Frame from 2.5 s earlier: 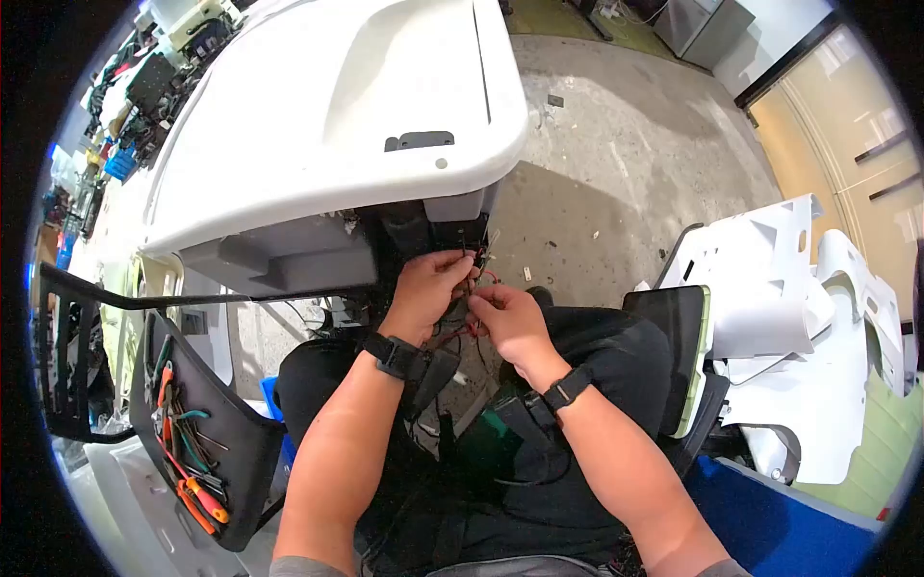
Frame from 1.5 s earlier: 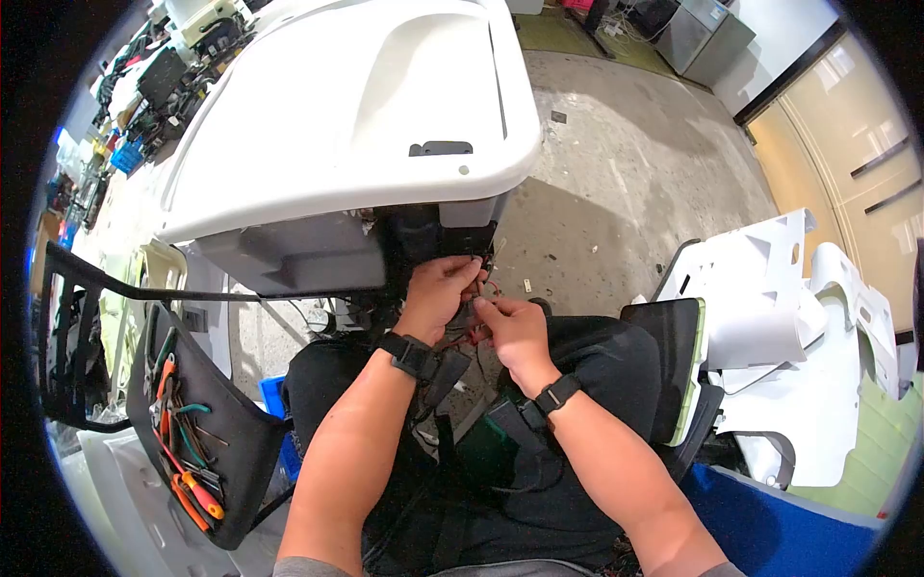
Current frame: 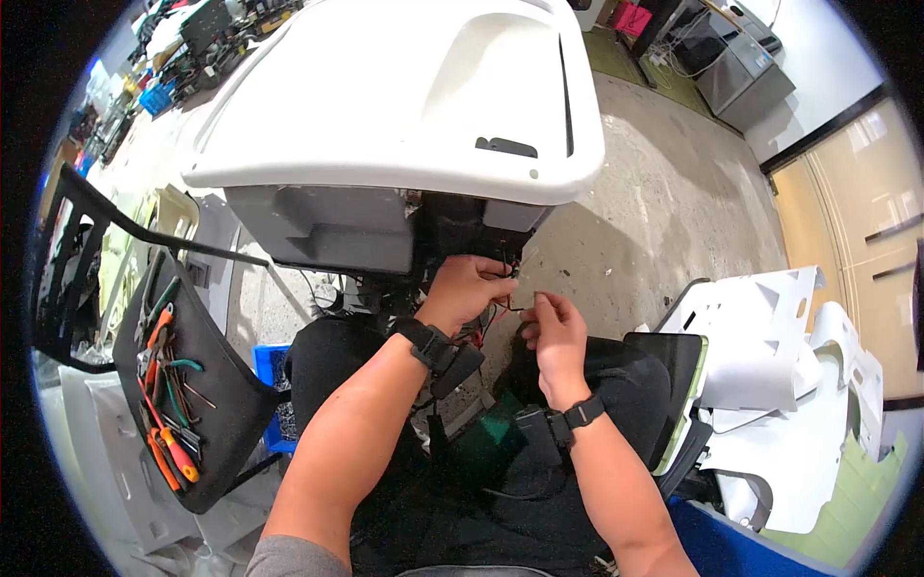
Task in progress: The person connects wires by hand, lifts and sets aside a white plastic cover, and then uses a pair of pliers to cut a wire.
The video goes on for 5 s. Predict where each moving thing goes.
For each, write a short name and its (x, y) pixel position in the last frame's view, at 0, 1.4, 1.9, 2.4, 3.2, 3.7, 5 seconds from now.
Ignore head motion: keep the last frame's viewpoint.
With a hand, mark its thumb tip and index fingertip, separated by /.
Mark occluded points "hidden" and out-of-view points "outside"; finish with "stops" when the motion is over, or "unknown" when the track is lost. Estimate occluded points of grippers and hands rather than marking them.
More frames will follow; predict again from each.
left hand: (512, 284)/(505, 277) (511, 283)/(504, 272) (510, 280)/(504, 269) (509, 284)/(499, 272) (511, 286)/(498, 271) (507, 283)/(493, 261) (504, 287)/(495, 269)
right hand: (542, 297)/(535, 296) (526, 302)/(511, 306) (508, 303)/(500, 308) (532, 295)/(526, 297) (505, 308)/(508, 307) (508, 306)/(493, 317) (522, 301)/(505, 309)

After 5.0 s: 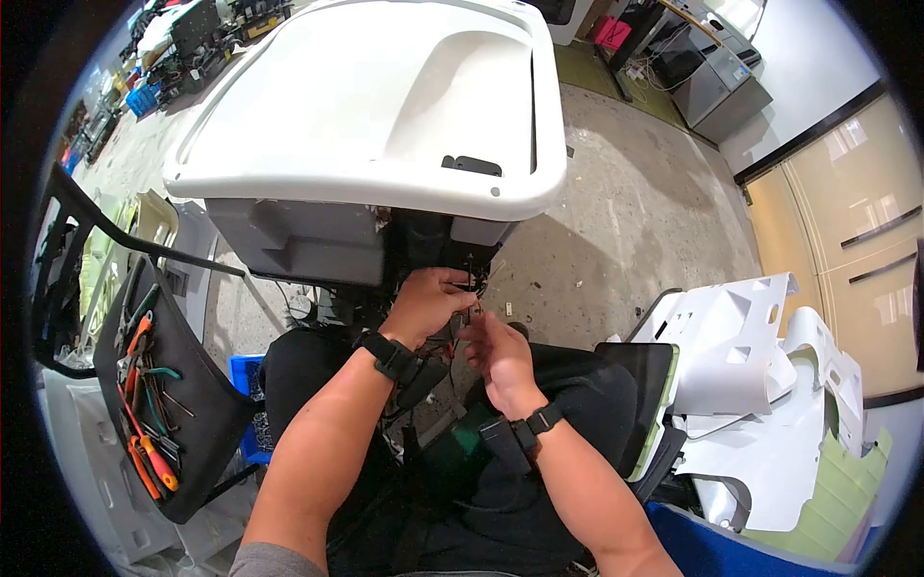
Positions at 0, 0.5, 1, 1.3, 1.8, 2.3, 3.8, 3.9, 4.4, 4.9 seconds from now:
bundle of red and black wires: (465, 317) (464, 321) (461, 319) (463, 320) (468, 316) (477, 305) (488, 303) stops
left hand: (472, 299)/(464, 281) (481, 305)/(468, 285) (471, 302)/(463, 283) (476, 301)/(468, 277) (473, 259)/(476, 262) (469, 259)/(473, 264) stops
right hand: (490, 313)/(473, 320) (475, 319)/(467, 325) (488, 313)/(471, 318) (477, 316)/(467, 318) (475, 320)/(475, 322) (473, 321)/(474, 320) (493, 321)/(494, 322) stops

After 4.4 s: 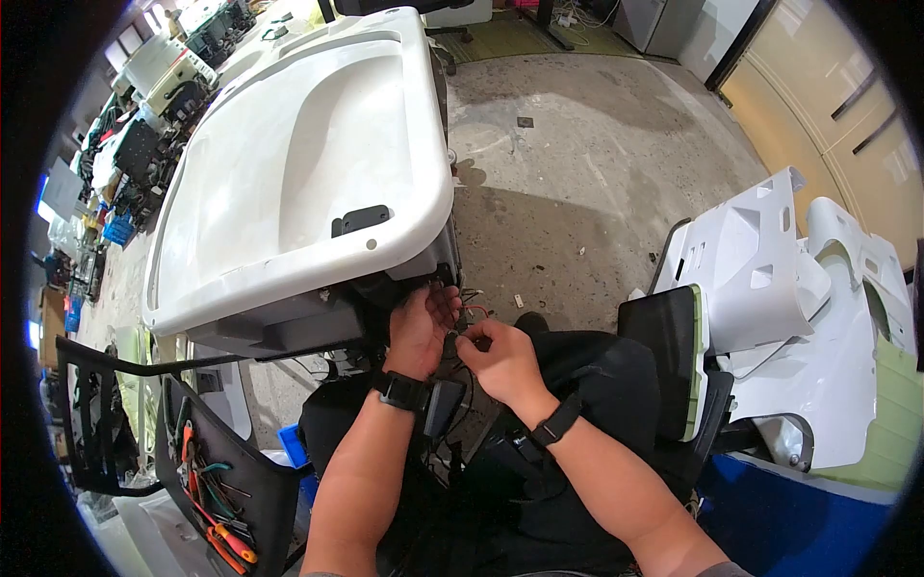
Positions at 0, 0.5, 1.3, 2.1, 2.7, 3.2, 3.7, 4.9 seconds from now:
bundle of red and black wires: (461, 322) (461, 321) (460, 321) (461, 320) (460, 320) (462, 320) (461, 334) (447, 370)

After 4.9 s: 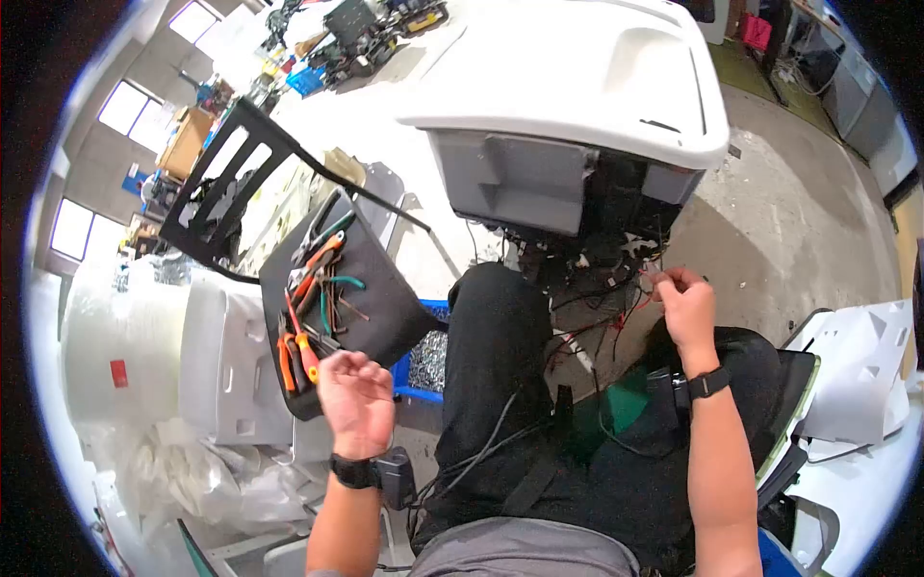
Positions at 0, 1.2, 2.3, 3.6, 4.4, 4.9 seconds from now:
bundle of red and black wires: (641, 290) (635, 302) (647, 319) (650, 273) stops
left hand: (336, 350)/(346, 360) (413, 374)/(417, 379) (601, 208)/(605, 214) (656, 256)/(652, 252) (653, 255)/(649, 256) (650, 250)/(647, 257)
right hand: (659, 278)/(660, 281) (663, 298)/(658, 298) (660, 325)/(650, 330) (653, 278)/(645, 282) (650, 273)/(640, 276) (651, 271)/(640, 275)

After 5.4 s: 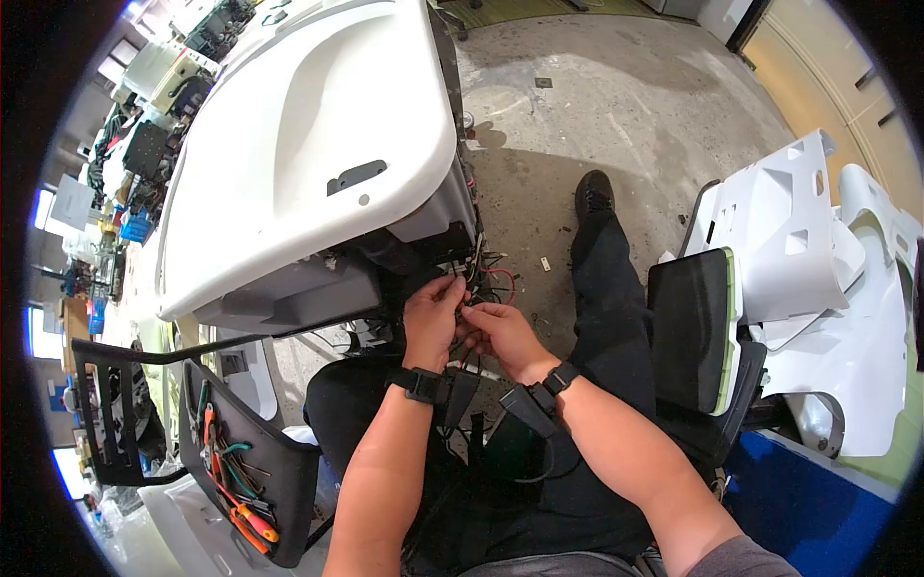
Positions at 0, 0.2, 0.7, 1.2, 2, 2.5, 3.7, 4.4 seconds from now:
right hand: (468, 309)/(462, 318) (468, 308)/(460, 317) (470, 308)/(463, 316) (469, 310)/(458, 321) (470, 310)/(462, 320) (474, 305)/(462, 316) (470, 313)/(476, 306) (476, 305)/(484, 305)

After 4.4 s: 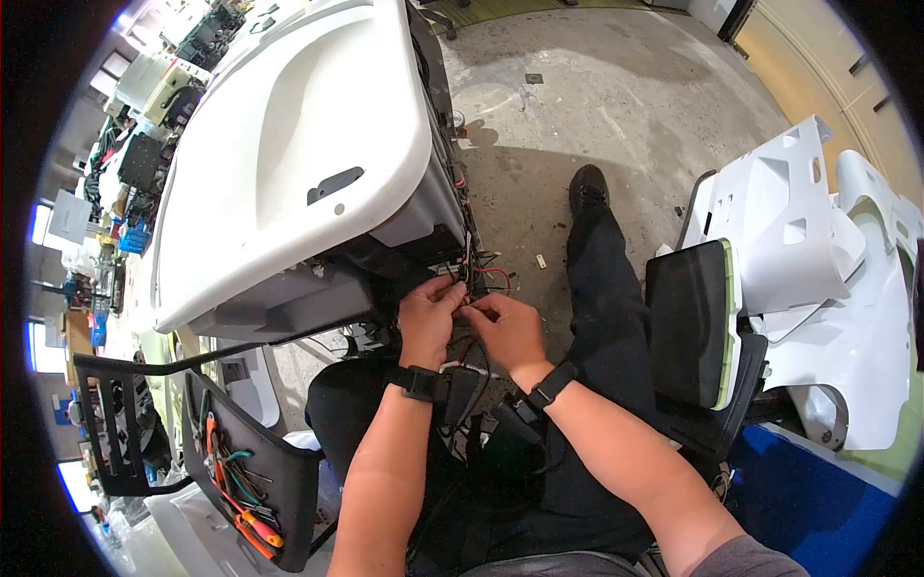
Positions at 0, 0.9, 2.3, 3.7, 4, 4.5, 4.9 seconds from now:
right hand: (468, 306)/(476, 307) (469, 313)/(473, 309) (468, 312)/(476, 307) (464, 315)/(464, 316) (477, 300)/(470, 304) (468, 310)/(459, 316) (467, 311)/(466, 313)

